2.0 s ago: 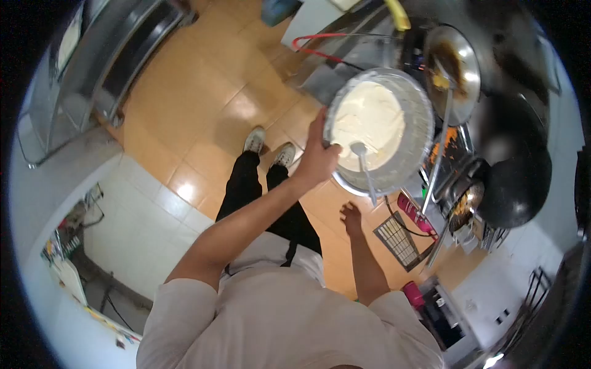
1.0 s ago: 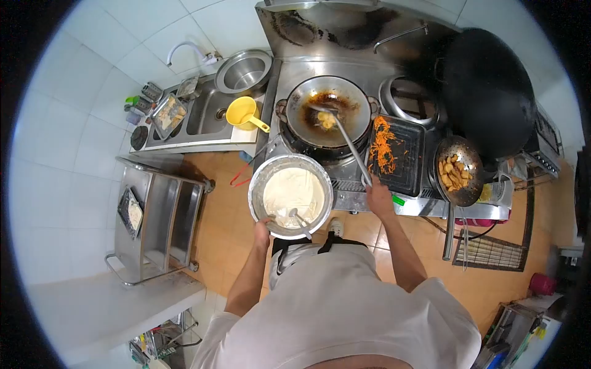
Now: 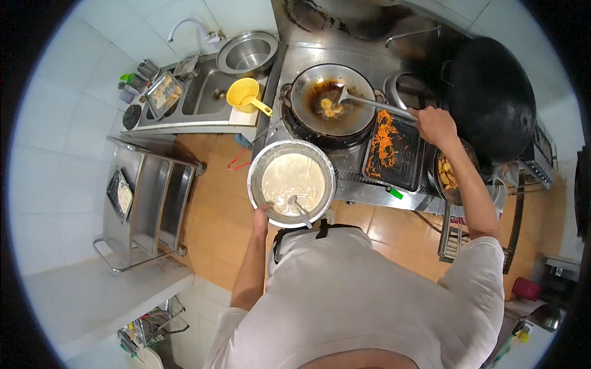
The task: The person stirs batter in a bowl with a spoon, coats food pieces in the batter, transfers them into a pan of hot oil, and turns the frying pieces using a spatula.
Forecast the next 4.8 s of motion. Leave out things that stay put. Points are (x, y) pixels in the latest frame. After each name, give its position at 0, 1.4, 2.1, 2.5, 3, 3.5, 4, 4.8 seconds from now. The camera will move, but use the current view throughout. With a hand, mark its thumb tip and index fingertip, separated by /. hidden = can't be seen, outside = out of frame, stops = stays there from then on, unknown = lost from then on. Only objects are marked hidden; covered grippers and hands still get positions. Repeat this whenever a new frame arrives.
long metal spatula: (374, 103) (336, 104) (350, 109) (357, 108) (348, 114) (351, 109) (355, 107) (362, 116)
round golden fritter: (326, 103) (312, 109) hidden hidden (315, 104) (310, 101) (317, 106) (317, 106)
round golden fritter: (337, 109) (332, 107) hidden hidden (326, 99) (322, 101) (325, 108) (325, 108)
right hand: (422, 121)/(413, 112) (386, 117)/(391, 117) (405, 122)/(406, 117) (414, 131)/(413, 120) (397, 130)/(398, 128) (404, 128)/(407, 122) (392, 137)/(391, 127) (405, 145)/(402, 128)

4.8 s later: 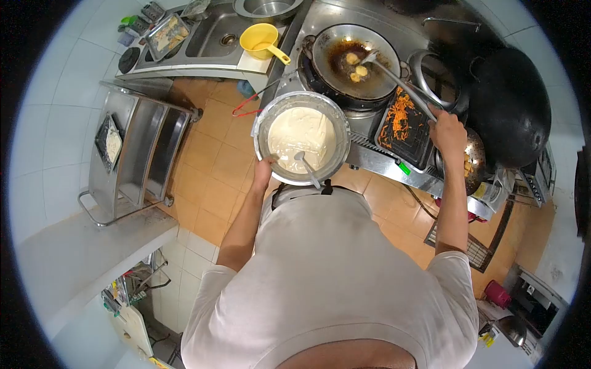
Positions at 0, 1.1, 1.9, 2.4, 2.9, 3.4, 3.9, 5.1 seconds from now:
long metal spatula: (400, 84) (417, 109) (390, 80) (403, 97) (387, 88) (388, 93) (387, 90) (374, 101)
left hand: (272, 160)/(271, 151) (271, 161)/(272, 154) (270, 159)/(272, 153) (271, 161)/(271, 153) (270, 159)/(272, 152) (271, 159)/(273, 152) (271, 159)/(273, 153) outside
right hand: (434, 124)/(433, 107) (452, 155)/(453, 136) (411, 126)/(413, 113) (420, 151)/(424, 137) (398, 145)/(405, 128) (397, 149)/(405, 133) (395, 148)/(401, 129) (381, 155)/(389, 134)

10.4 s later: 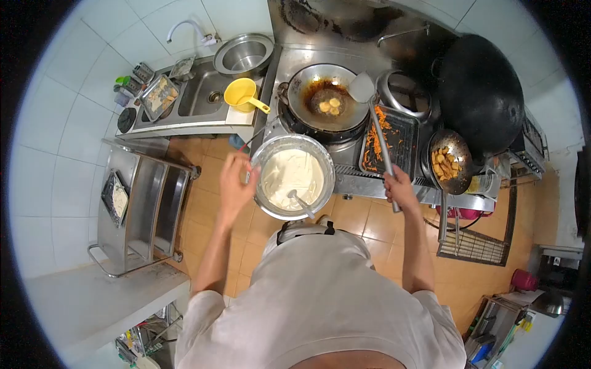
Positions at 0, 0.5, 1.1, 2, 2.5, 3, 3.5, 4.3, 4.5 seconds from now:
long metal spatula: (379, 132) (390, 129) (389, 126) (386, 128) (385, 129) (386, 130) (387, 129) (374, 129) (360, 132)
round golden fritter: (324, 107) (324, 107) (324, 107) (324, 107) (324, 107) (324, 107) (324, 107) (324, 107) (315, 95)
round golden fritter: (334, 111) (334, 111) (334, 111) (334, 111) (334, 111) (334, 111) (334, 111) (331, 107) (325, 101)
left hand: (257, 171)/(249, 166) (266, 200)/(259, 191) (267, 199)/(261, 189) (267, 199)/(266, 192) stops
right hand: (386, 174)/(384, 169) (420, 139)/(411, 136) (414, 125)/(410, 131) (407, 123)/(406, 133) (405, 125)/(404, 134) (404, 126)/(404, 135) (406, 125)/(405, 133) (394, 136)/(390, 139) (382, 155)/(383, 159)

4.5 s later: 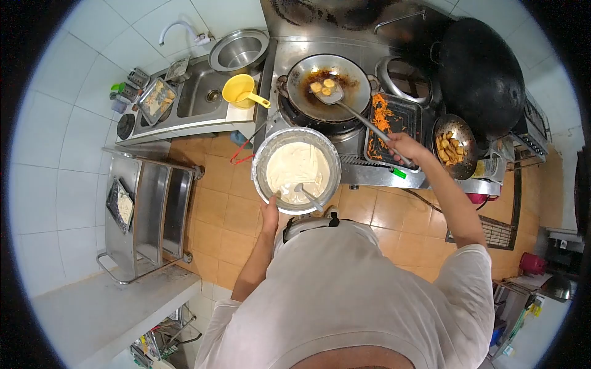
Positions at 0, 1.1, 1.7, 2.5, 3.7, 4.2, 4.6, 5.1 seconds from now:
long metal spatula: (364, 121) (353, 125) (359, 128) (370, 98) (351, 103) (373, 93) (389, 112) (367, 115)
round golden fritter: (316, 87) (306, 99) (314, 100) (314, 100) (311, 91) (320, 100) (320, 100) (315, 90)
round golden fritter: (329, 83) (316, 95) (323, 98) (323, 98) (323, 98) (323, 98) (323, 98) (323, 85)
round golden fritter: (326, 91) (317, 106) (324, 104) (324, 104) (321, 99) (331, 95) stops
right hand: (387, 143)/(388, 147) (386, 175)/(385, 155) (399, 183)/(397, 162) (426, 139)/(411, 122) (394, 137)/(384, 119) (409, 134)/(407, 119) (430, 124)/(428, 121) (396, 124)/(397, 133)

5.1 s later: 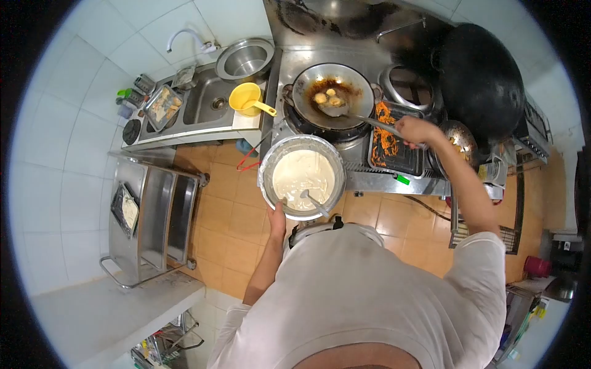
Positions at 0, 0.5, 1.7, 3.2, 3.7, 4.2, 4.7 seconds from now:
long metal spatula: (371, 122) (357, 122) (361, 136) (369, 126) (355, 129) (357, 128) (360, 128)
round golden fritter: (331, 92) (336, 84) (329, 106) (330, 96) (319, 92) stops
round golden fritter: (335, 101) (330, 93) (325, 115) (329, 107) (312, 109) (317, 107) (317, 107)
right hand: (399, 131)/(400, 139) (376, 154)/(378, 154) (400, 186)/(398, 168) (394, 158)/(391, 145) (381, 164)/(380, 150) (380, 162)/(379, 148) (384, 167)/(384, 151)

